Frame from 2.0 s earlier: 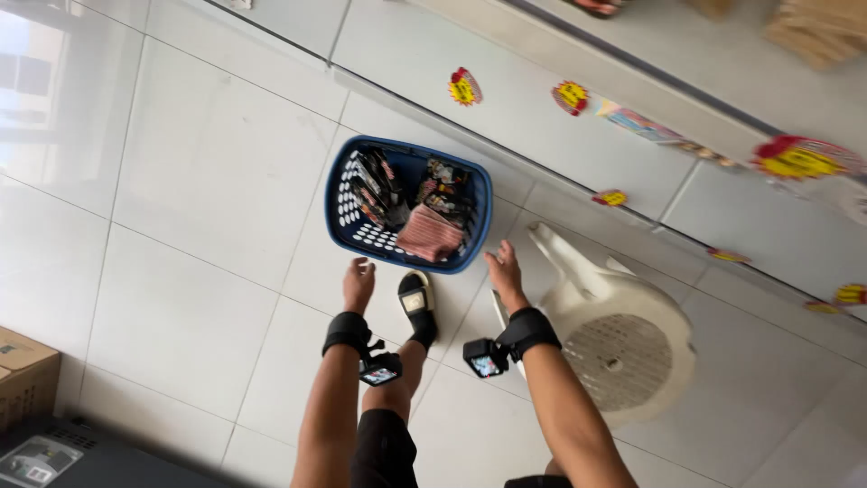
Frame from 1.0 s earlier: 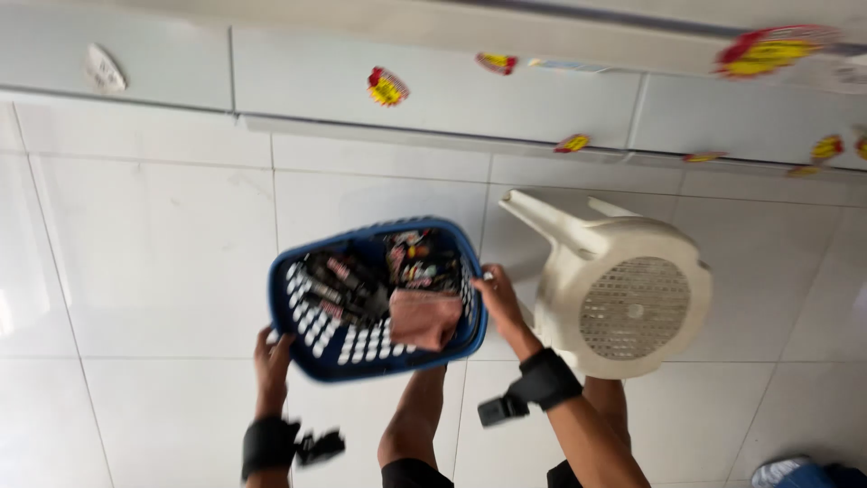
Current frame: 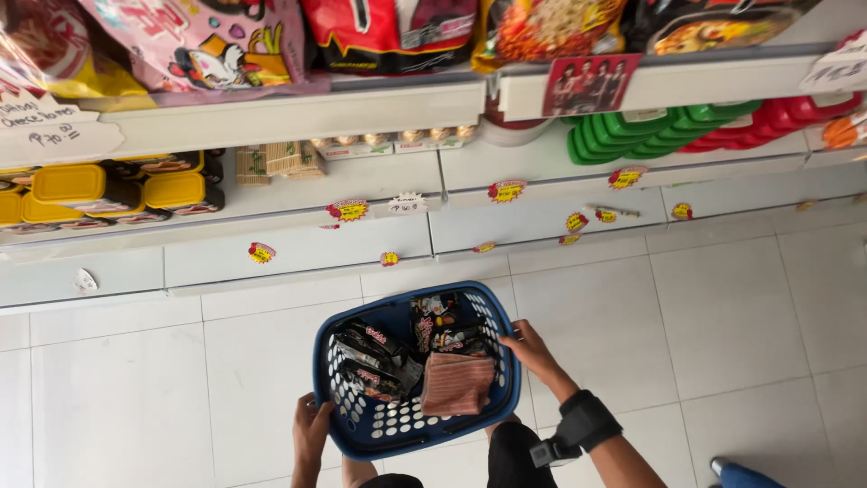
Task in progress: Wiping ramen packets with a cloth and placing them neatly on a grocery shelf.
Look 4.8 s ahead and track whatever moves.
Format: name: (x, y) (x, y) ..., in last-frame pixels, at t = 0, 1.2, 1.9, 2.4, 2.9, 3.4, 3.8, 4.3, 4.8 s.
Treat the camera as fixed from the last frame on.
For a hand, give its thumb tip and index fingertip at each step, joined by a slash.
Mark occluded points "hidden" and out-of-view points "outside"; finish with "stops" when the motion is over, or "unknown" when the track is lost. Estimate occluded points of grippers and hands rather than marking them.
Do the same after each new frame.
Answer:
pink cloth: (457, 384) (437, 390) (423, 390) (449, 397) (484, 356) outside hidden outside outside
black ramen packet: hidden hidden (427, 351) (431, 359) (366, 367) (331, 439) outside outside outside
left hand: (330, 400)/(320, 391) (396, 360)/(389, 342) (422, 353)/(412, 332) (426, 368)/(425, 352) (377, 384)/(365, 384) outside/(314, 485) outside outside outside
right hand: (500, 337)/(507, 329) (437, 354)/(444, 331) (426, 390)/(423, 376) (457, 386)/(460, 370) (493, 357)/(492, 340) outside outside outside outside

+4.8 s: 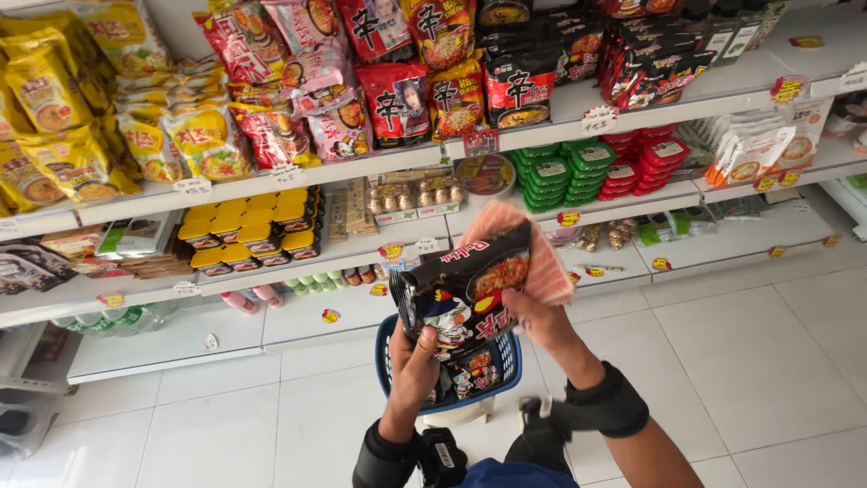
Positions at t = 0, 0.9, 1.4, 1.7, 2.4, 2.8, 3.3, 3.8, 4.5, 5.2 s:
pink cloth: (531, 256) (524, 276) (486, 308) (476, 249) (470, 273) (476, 333) (500, 322) stops
black ramen packet: (463, 289) (478, 268) (445, 287) (464, 318) (439, 310) (447, 305) (571, 252) (623, 102) (581, 57) (569, 74)
left hand: (427, 328)/(433, 297) (497, 312)/(485, 296) (428, 315)/(455, 281) (441, 329)/(433, 299) (409, 317)/(416, 287) (443, 302)/(421, 276) (544, 243)/(500, 208) (610, 115)/(577, 86) (562, 73)/(558, 46) (560, 61)/(558, 51)
right hand: (503, 289)/(515, 231) (544, 320)/(526, 288) (505, 345)/(491, 323) (475, 276)/(460, 253) (467, 281)/(452, 261) (476, 343)/(462, 291) (608, 274)/(589, 236) (658, 101)/(667, 65) (599, 59)/(603, 34) (584, 72)/(580, 59)

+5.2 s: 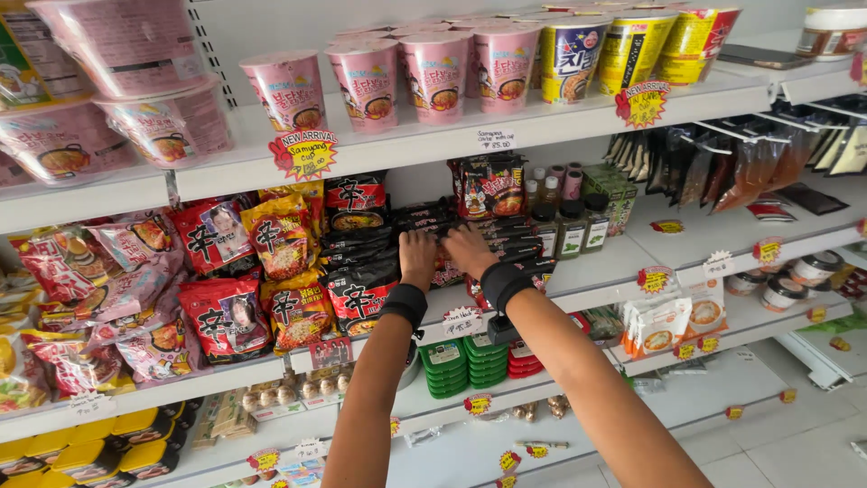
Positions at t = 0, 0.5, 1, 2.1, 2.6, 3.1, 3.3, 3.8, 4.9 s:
black ramen packet: (442, 256) (420, 278) stops
left hand: (429, 246)/(426, 237) (433, 270)/(421, 254) outside outside outside outside outside outside outside
right hand: (454, 256)/(449, 244) (429, 263)/(427, 253) outside outside outside outside outside outside outside

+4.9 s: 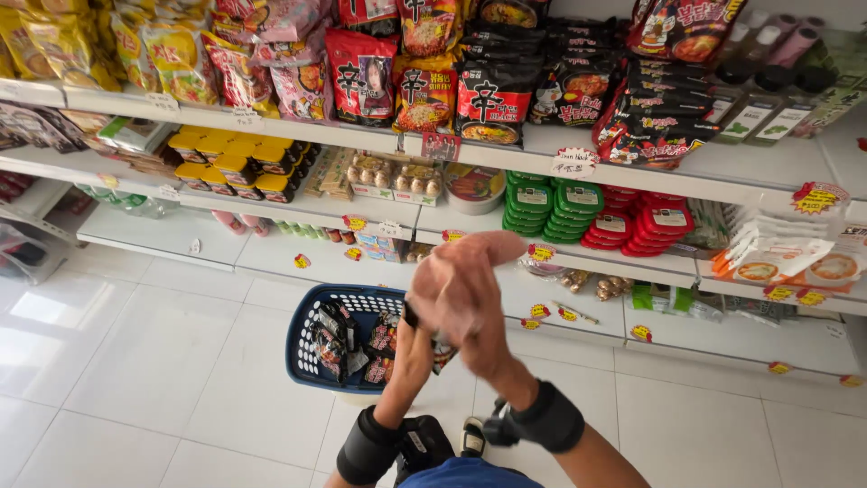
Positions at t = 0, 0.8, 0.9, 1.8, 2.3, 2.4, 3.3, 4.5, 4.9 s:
pink cloth: (459, 282) (425, 256) (420, 269) (322, 292) (381, 284) (406, 269) (395, 357) stops
black ramen packet: (433, 339) (366, 282) (357, 291) (349, 277) (365, 296) (374, 303) (485, 223) (596, 96) (593, 103)
left hand: (431, 318)/(430, 289) (317, 287)/(337, 273) (303, 282)/(329, 260) (321, 281)/(357, 287) (340, 307)/(348, 293) (354, 330)/(355, 295) (462, 209)/(455, 181) (565, 99)/(568, 81) (566, 90)/(568, 80)
right hand: (460, 310)/(456, 270) (398, 289)/(413, 273) (391, 292)/(413, 267) (281, 345)/(283, 313) (362, 307)/(370, 284) (388, 283)/(394, 271) (484, 250)/(494, 213) (617, 101)/(629, 65) (619, 100)/(620, 83)

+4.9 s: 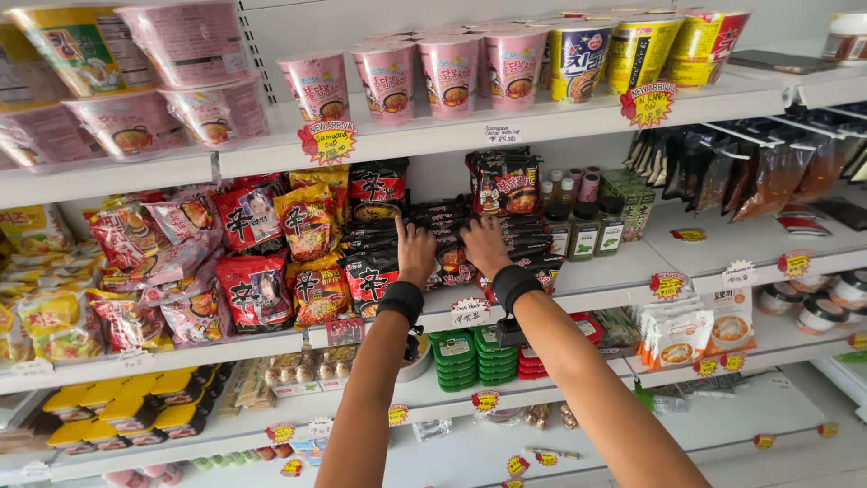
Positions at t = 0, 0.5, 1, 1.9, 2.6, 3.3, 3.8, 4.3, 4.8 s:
pink cloth: outside outside outside outside outside outside (277, 478) (283, 410) (325, 370)
black ramen packet: hidden hidden hidden hidden outside outside outside (306, 469) (306, 439)
left hand: (427, 250)/(426, 242) (445, 237)/(434, 215) (349, 440)/(350, 433) outside outside outside outside outside/(297, 465) (312, 487)/(301, 449)
right hand: (470, 246)/(466, 235) (428, 224)/(430, 212) (366, 423)/(364, 425) outside outside outside outside/(265, 479) (288, 440)/(279, 437) (330, 401)/(331, 373)

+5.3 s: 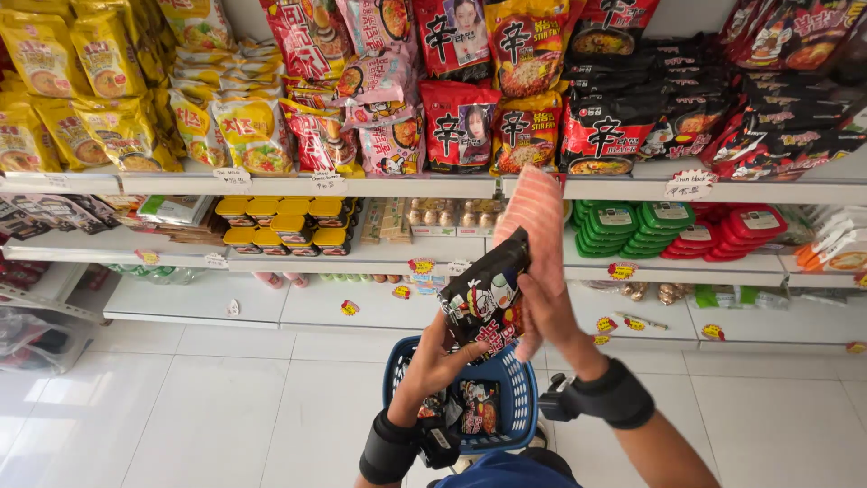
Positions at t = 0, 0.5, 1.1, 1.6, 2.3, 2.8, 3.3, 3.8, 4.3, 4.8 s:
pink cloth: (535, 237) (519, 309) (462, 312) (484, 306) (480, 348) (478, 406) (478, 406) hidden hidden hidden
black ramen packet: (486, 297) (453, 300) (433, 357) (439, 343) (433, 334) (493, 316) (666, 210) (694, 126) (681, 128) (680, 133)
left hand: (485, 345)/(471, 298) (484, 363)/(427, 283) (411, 362)/(442, 333) (404, 347)/(427, 328) (407, 335)/(419, 320) (471, 312)/(447, 284) (641, 236)/(610, 208) (676, 138)/(661, 95) (670, 124)/(679, 105) (656, 125)/(665, 110)
right hand: (530, 276)/(527, 246) (482, 355)/(502, 298) (448, 350)/(432, 306) (482, 313)/(476, 301) (476, 338)/(469, 340) (509, 353)/(507, 308) (701, 220)/(719, 170) (725, 129)/(740, 99) (691, 135)/(702, 101) (692, 125)/(694, 116)

